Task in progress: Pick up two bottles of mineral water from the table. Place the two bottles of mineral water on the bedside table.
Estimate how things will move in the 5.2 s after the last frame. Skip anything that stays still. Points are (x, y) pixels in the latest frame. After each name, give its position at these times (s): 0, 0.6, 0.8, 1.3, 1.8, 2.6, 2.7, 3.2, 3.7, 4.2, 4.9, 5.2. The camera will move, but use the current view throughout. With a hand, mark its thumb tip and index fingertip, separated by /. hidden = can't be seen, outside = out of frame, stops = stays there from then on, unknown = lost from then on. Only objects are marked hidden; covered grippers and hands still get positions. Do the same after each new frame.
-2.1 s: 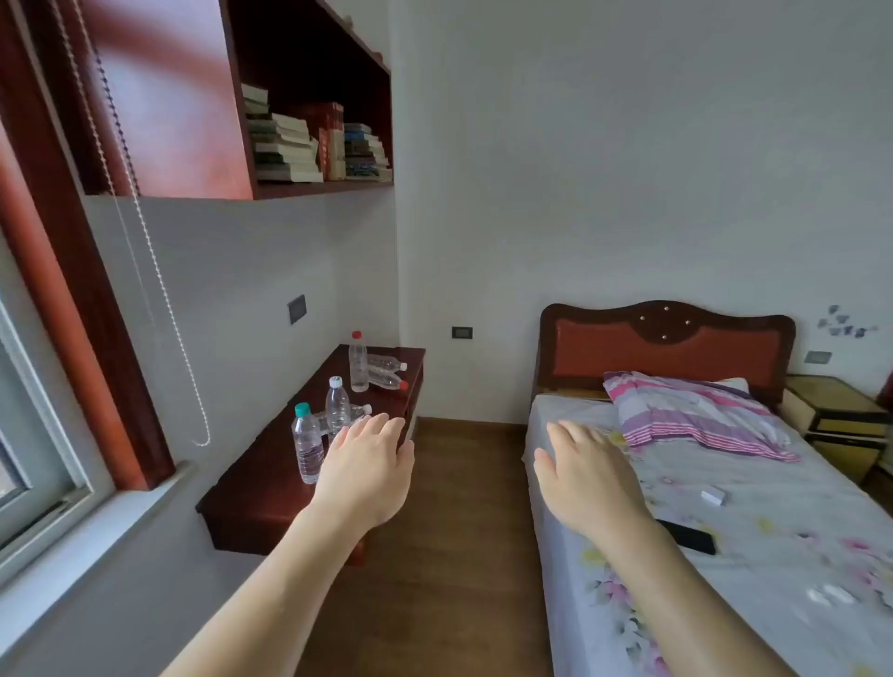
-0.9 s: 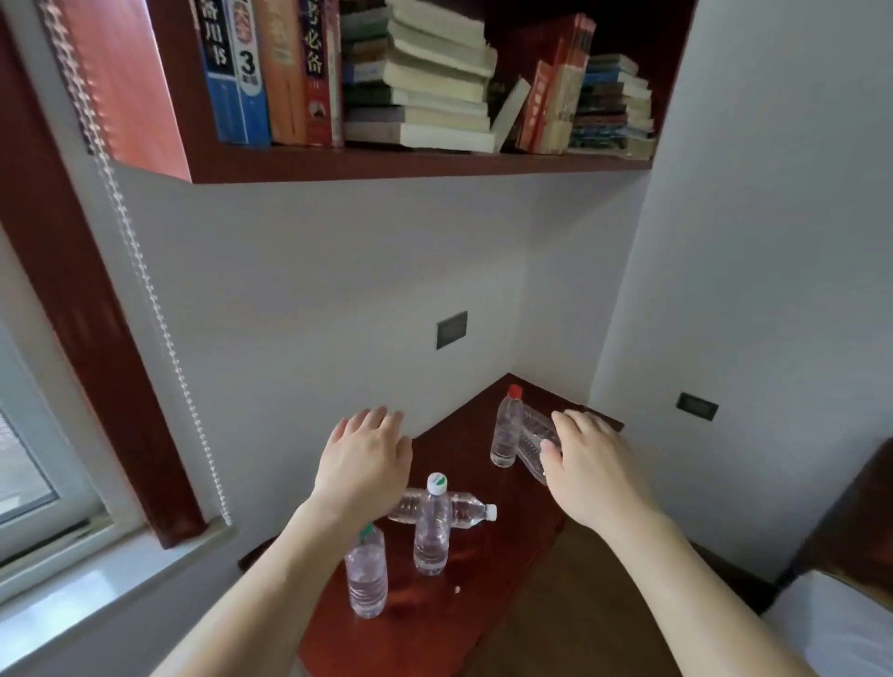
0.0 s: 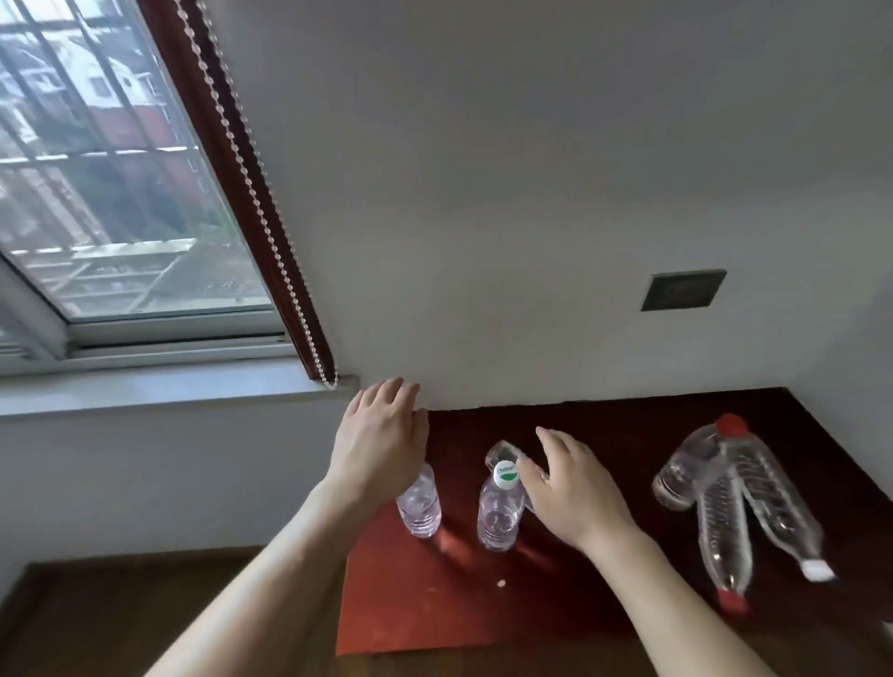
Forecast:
clear water bottle with teal cap: (419, 498) (419, 498) (419, 498) (411, 486) (340, 439) outside outside hidden hidden hidden hidden hidden
clear water bottle with white and green cap: (501, 507) (501, 507) (496, 509) (493, 498) (459, 422) outside outside hidden hidden hidden hidden hidden
left hand: (416, 413)/(410, 403) (405, 451)/(385, 418) (418, 497)/(370, 449) (427, 500)/(407, 470) (359, 455)/(330, 421) outside outside unknown
right hand: (521, 455)/(539, 422) (483, 515)/(495, 480) (484, 518)/(497, 482) (480, 509)/(490, 473) (438, 436)/(461, 380) outside outside unknown

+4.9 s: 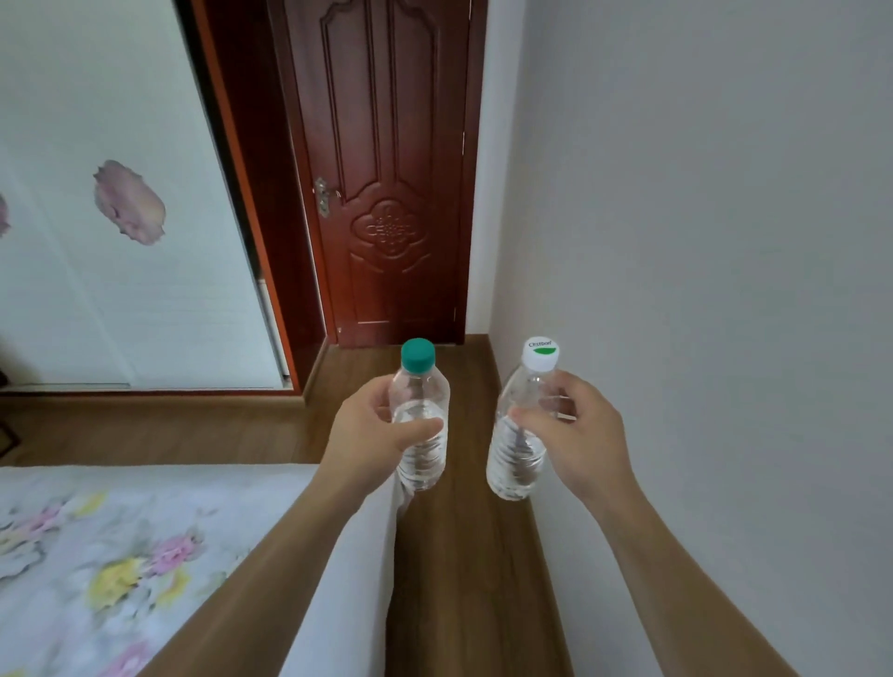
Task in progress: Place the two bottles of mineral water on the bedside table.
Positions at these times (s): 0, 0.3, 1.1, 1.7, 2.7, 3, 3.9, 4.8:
clear water bottle with teal cap: (420, 416) (413, 336) (340, 238) (254, 239) outside outside outside outside
clear water bottle with white and green cap: (525, 420) (485, 322) (386, 216) (297, 201) (15, 199) outside outside outside
left hand: (443, 416)/(422, 382) (436, 314)/(421, 301) (355, 213)/(344, 206) (278, 207)/(254, 202) outside outside outside outside
right hand: (513, 406)/(533, 373) (477, 305)/(489, 288) (380, 208)/(381, 200) (295, 195)/(286, 190) (7, 198)/outside outside outside outside

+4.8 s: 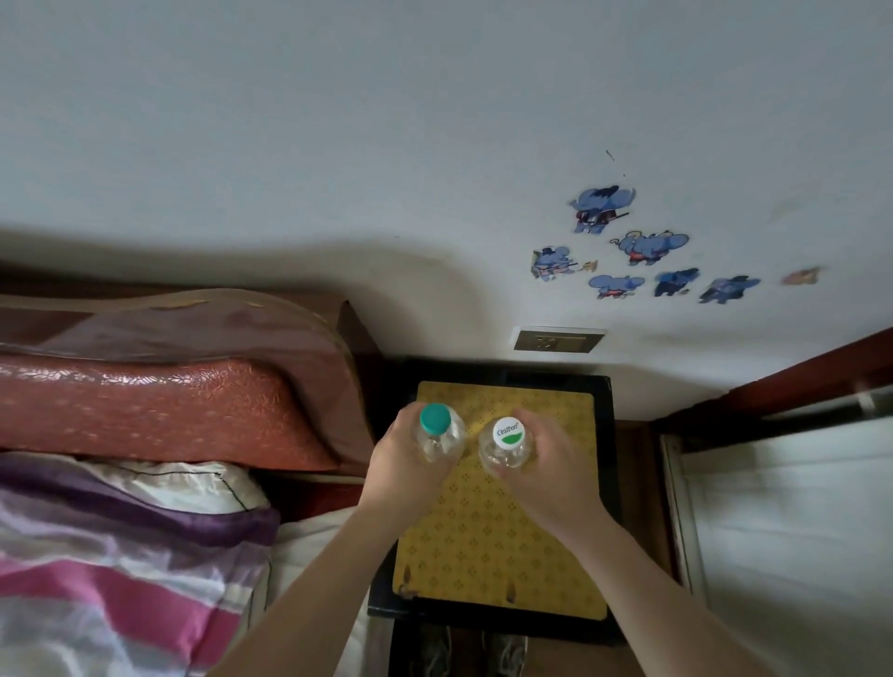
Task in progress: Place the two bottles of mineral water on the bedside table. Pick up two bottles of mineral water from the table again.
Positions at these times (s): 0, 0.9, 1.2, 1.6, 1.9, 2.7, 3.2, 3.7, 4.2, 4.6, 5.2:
left hand: (460, 446)/(437, 408) (399, 453)/(386, 394) (310, 482)/(301, 360) unknown
right hand: (483, 454)/(508, 408) (562, 466)/(568, 392) (632, 518)/(643, 366) unknown

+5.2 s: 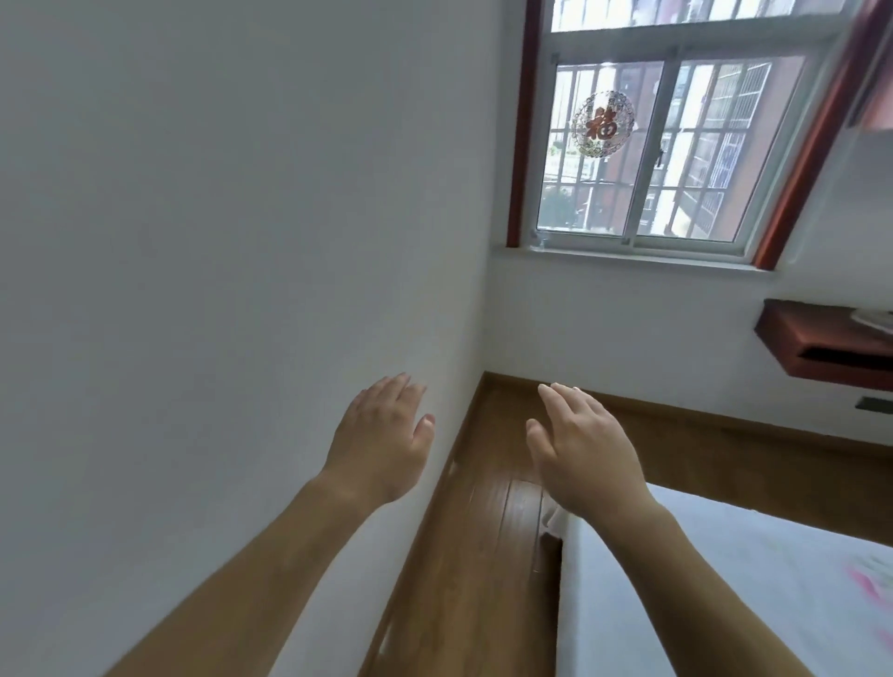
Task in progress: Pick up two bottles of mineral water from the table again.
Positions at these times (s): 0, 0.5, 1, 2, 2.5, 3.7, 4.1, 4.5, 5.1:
left hand: (429, 410)/(424, 376) (502, 294)/(503, 279) (549, 243)/(550, 234) (742, 229)/(753, 225) (863, 242)/(873, 239) outside outside outside outside
right hand: (535, 421)/(543, 390) (561, 304)/(574, 294) (596, 250)/(606, 242) (780, 247)/(802, 245) outside outside outside outside outside

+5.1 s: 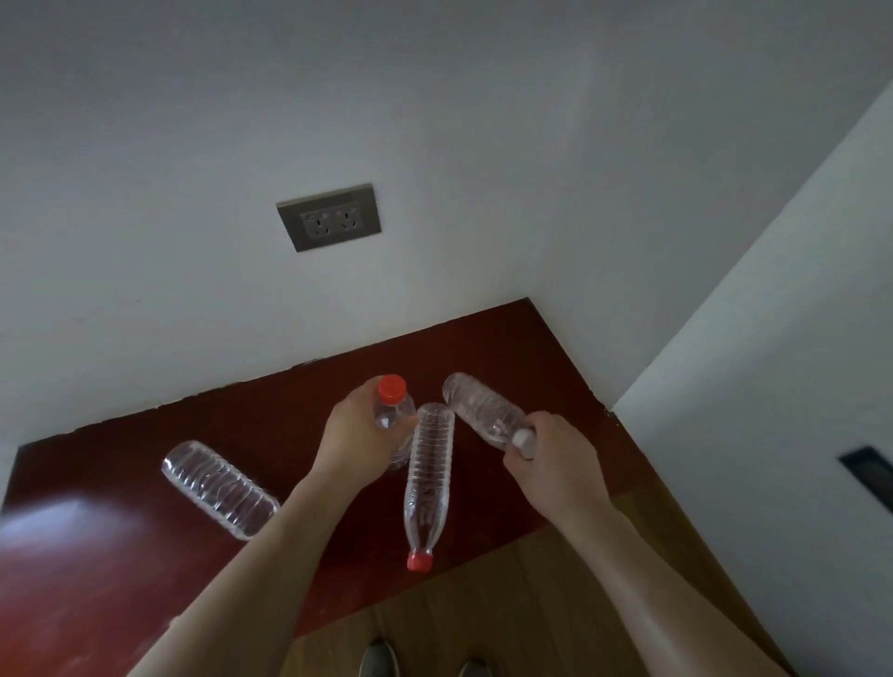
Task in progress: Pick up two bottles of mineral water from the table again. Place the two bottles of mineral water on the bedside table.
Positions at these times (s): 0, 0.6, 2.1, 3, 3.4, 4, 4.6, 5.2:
clear water bottle with red cap: (395, 419) (388, 421) outside hidden hidden hidden hidden hidden
clear water bottle with plain white cap: (488, 413) (492, 416) outside hidden hidden hidden hidden hidden
right hand: (508, 444)/(521, 436) (481, 399)/(498, 373) outside unknown

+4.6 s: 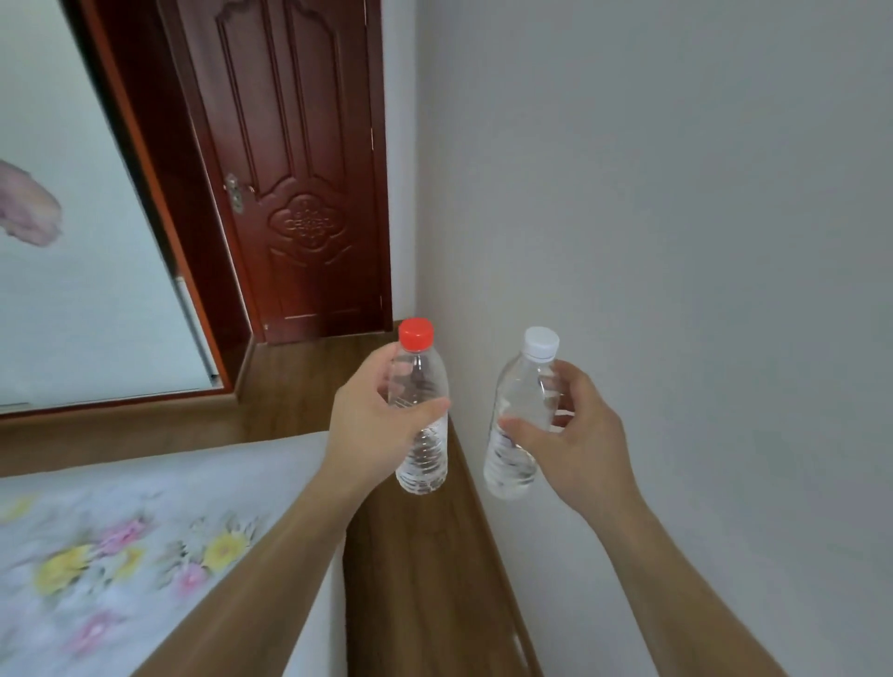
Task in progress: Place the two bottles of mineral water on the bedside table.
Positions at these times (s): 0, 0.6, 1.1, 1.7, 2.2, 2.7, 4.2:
clear water bottle with red cap: (420, 408) (373, 255) (315, 209) (226, 195) (85, 198) outside outside
clear water bottle with plain white cap: (522, 415) (425, 245) (352, 204) (256, 184) (117, 187) outside outside
left hand: (443, 403)/(423, 353) (387, 248)/(371, 227) (325, 205)/(314, 191) (233, 188)/(204, 179) (93, 193)/(61, 182) outside outside
right hand: (502, 416)/(541, 362) (414, 246)/(429, 219) (345, 204)/(352, 185) (251, 186)/(247, 171) (112, 188)/(103, 173) outside outside

